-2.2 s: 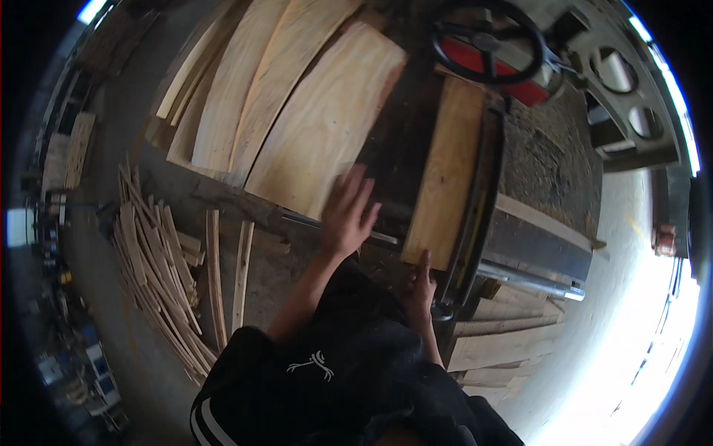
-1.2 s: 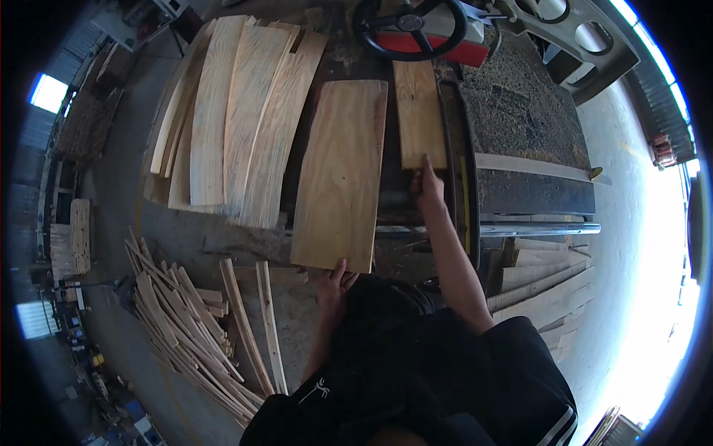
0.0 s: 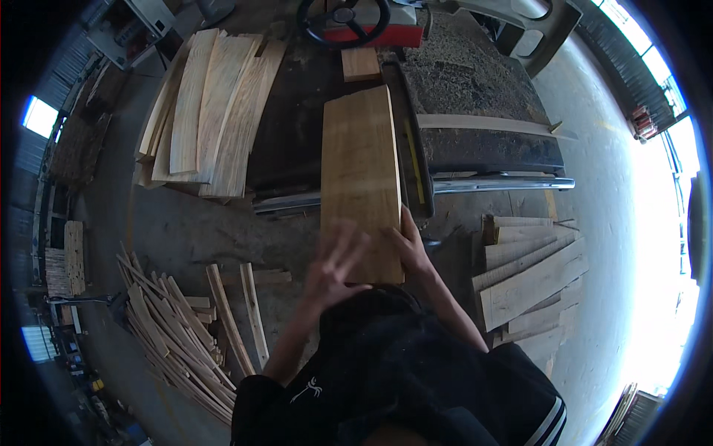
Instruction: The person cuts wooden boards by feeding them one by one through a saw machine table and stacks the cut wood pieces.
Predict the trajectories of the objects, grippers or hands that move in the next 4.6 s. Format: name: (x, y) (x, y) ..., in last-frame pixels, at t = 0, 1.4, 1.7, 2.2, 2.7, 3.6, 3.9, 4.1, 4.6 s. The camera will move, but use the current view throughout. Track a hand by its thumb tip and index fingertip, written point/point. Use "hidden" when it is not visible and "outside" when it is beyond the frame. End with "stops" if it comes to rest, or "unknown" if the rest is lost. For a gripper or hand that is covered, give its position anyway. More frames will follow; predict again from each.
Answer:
wide board with reddish edge: (361, 178) (358, 95) (354, 89) (351, 76) (350, 69) (346, 53) hidden hidden hidden
narrow pale grained board: (192, 100) (192, 100) (185, 82) (268, 137) (346, 183) (360, 148) (363, 117) (365, 97) (359, 72)
wide pale grained board: (223, 106) (223, 106) (223, 106) (223, 106) (223, 106) (223, 106) (223, 106) (223, 106) (208, 111)
left hand: (370, 277)/(358, 231) (263, 123)/(236, 92) (205, 136)/(178, 115) (255, 172)/(286, 150) (332, 206)/(335, 198) (341, 187)/(338, 177) (356, 155)/(352, 145) (363, 133)/(358, 125) (243, 134)/(200, 99)
right hand: (384, 222)/(388, 200) (397, 150)/(391, 161) (394, 134)/(388, 147) (379, 100)/(363, 108) (373, 213)/(354, 219) (370, 215)/(379, 192) (368, 195)/(380, 171) (369, 167)/(373, 145) (372, 109)/(378, 93)

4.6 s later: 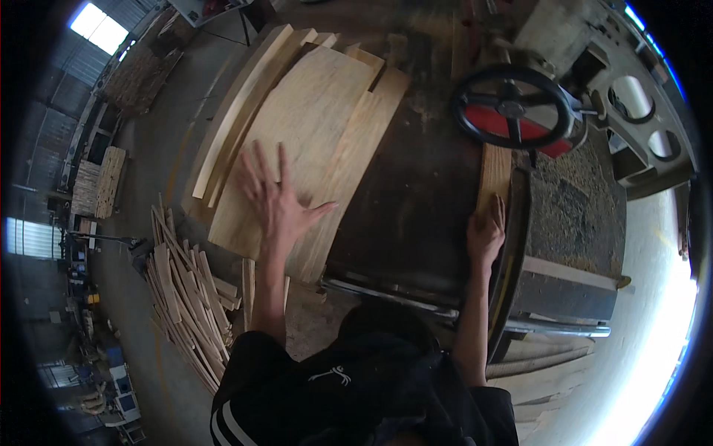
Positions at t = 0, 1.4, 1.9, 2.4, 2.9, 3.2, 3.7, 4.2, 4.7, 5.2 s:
narrow pale grained board: (494, 184) (512, 174) hidden hidden hidden hidden hidden hidden hidden hidden
wide pale grained board: (295, 151) (460, 299) (470, 232) (470, 205) (475, 183) (495, 186) (495, 186) (495, 186) hidden hidden
thick orange-toned board: hidden (320, 142) (320, 142) (322, 130) (348, 201) (392, 281) (434, 354) (464, 328) (490, 243) (485, 213)
left hand: (334, 201)/(289, 141) (415, 339)/(412, 299) (437, 288)/(429, 239) (335, 170)/(312, 132) (326, 206)/(354, 188) (359, 266)/(401, 255) (398, 308)/(413, 299) (443, 307)/(438, 278) (478, 246)/(461, 210) (356, 213)/(316, 170)
right hand: (481, 213)/(494, 197) (454, 342)/(438, 330) (454, 284)/(440, 291) (474, 267)/(463, 276) (486, 227)/(477, 234) (476, 230)/(465, 229) (414, 388)/(452, 348) (417, 356)/(417, 342) (454, 292)/(436, 295) (472, 278)/(462, 283)

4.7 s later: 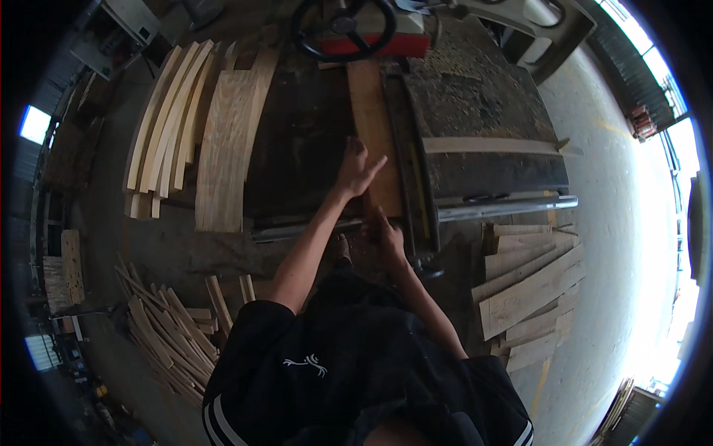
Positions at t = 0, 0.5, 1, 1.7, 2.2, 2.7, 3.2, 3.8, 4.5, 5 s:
thick orange-toned board: (374, 134) (364, 117) (366, 105) (369, 95) hidden hidden hidden hidden hidden hidden
wide speckled wooden board: (225, 151) (227, 133) (245, 161) (322, 227) (361, 220) (371, 158) (355, 113) (346, 98) (356, 82) (356, 82)
narrow tan wooden board: hidden hidden hidden (247, 115) (247, 115) (247, 115) (247, 115) (266, 130) (327, 191) (364, 199)
left hand: (382, 158)/(358, 137) (262, 170)/(219, 146) (226, 172)/(250, 165) (303, 225)/(328, 204) (343, 234)/(329, 214) (366, 189)/(344, 163) (354, 160)/(337, 128) (257, 150)/(275, 144) (318, 209)/(341, 199) (361, 215)/(356, 207)
right hand: (379, 208)/(366, 220) (392, 189)/(386, 199) (387, 148)/(383, 158) (362, 278)/(373, 235) (366, 281)/(373, 258) (377, 241)/(369, 241) (389, 203)/(375, 223) (385, 164)/(373, 177) (363, 270)/(373, 229) (376, 287)/(387, 257)

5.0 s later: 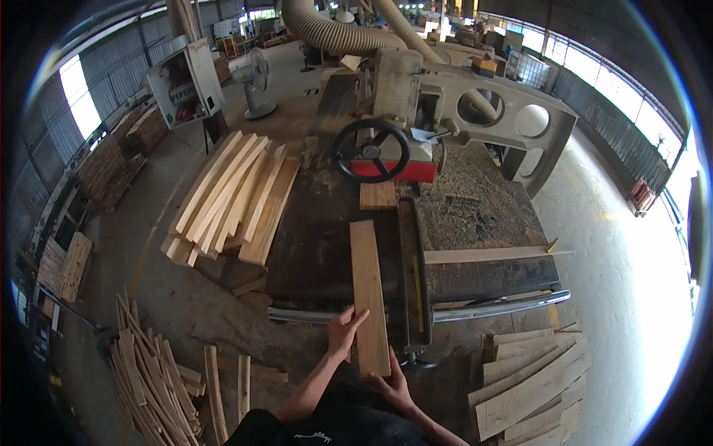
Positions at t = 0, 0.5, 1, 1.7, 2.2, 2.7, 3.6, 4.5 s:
narrow tan wooden board: (369, 295) (390, 261) (385, 235) (388, 226) (383, 202) (383, 202) hidden hidden
long slim wooden plank: (207, 181) (207, 181) (207, 181) (224, 208) (345, 277) (389, 281) (396, 252) (413, 252)
left hand: (365, 312)/(362, 307) (393, 288)/(388, 270) (290, 216)/(281, 191) (219, 222)/(217, 215) (351, 305)/(344, 289) (397, 324)/(387, 297) (382, 278)/(387, 264) (339, 147)/(309, 138)
right hand: (371, 374)/(384, 350) (395, 339)/(383, 349) (405, 299)/(399, 311) (408, 264)/(402, 275) (356, 360)/(370, 340) (394, 364)/(383, 368) (405, 330)/(390, 343) (406, 295)/(396, 308)

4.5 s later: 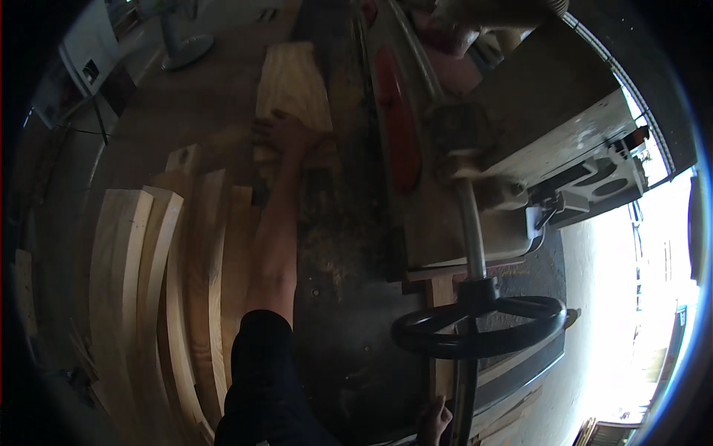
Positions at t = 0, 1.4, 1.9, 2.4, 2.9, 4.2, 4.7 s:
long slim wooden plank: (442, 334) (444, 289) hidden hidden hidden hidden hidden
wide yellowish wavy-grained board: (292, 106) (325, 200) (337, 400) outside (411, 397) (417, 316) (457, 402)
broad thick wooden board: (120, 273) (120, 273) (120, 273) (120, 273) (120, 273) (186, 402) outside
left hand: (330, 132)/(270, 109) (280, 442)/(288, 426) (333, 440)/(329, 430) outside (381, 440)/(371, 425) outside/(174, 413) outside
right hand: (436, 398)/(423, 409) (361, 263)/(361, 249) (373, 426)/(353, 417) outside (412, 424)/(399, 420) (444, 362)/(428, 359) outside

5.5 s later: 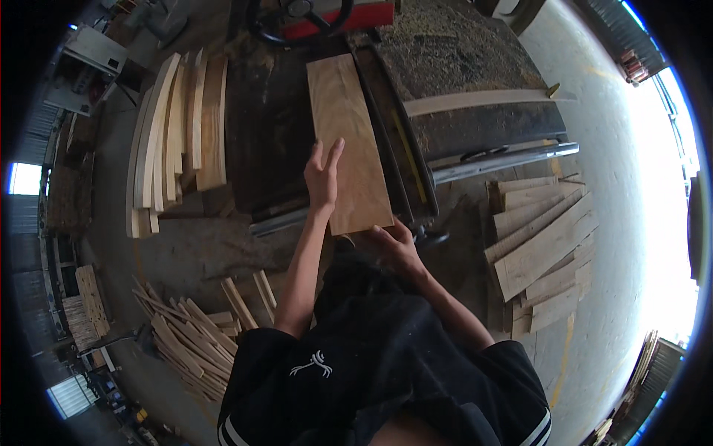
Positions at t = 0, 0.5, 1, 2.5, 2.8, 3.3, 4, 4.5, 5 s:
broad thick wooden board: (349, 145) (361, 99) (358, 80) (343, 40) hidden hidden hidden hidden hidden
narrow light yellow plank: (156, 128) (156, 128) (160, 132) (372, 138) (358, 102) (359, 89) (341, 60) (341, 60) hidden
narrow pale wavy-grained plank: (136, 151) (136, 151) (136, 151) (136, 151) (136, 151) (145, 142) (229, 141) (369, 190) (364, 123)
left hand: (338, 143)/(321, 138) (303, 91)/(319, 82) (165, 165)/(136, 165) (366, 162)/(351, 139) (367, 126)/(358, 113) (148, 172)/(132, 172) (201, 163)/(235, 137) (384, 217)/(369, 197) (375, 137)/(374, 138)
right hand: (377, 230)/(375, 211) (383, 145)/(378, 163) (384, 107)/(381, 126) (382, 214)/(373, 211) (379, 163)/(370, 181) (389, 135)/(382, 154) (349, 119)/(345, 119) (394, 272)/(404, 239) (389, 210)/(382, 224)

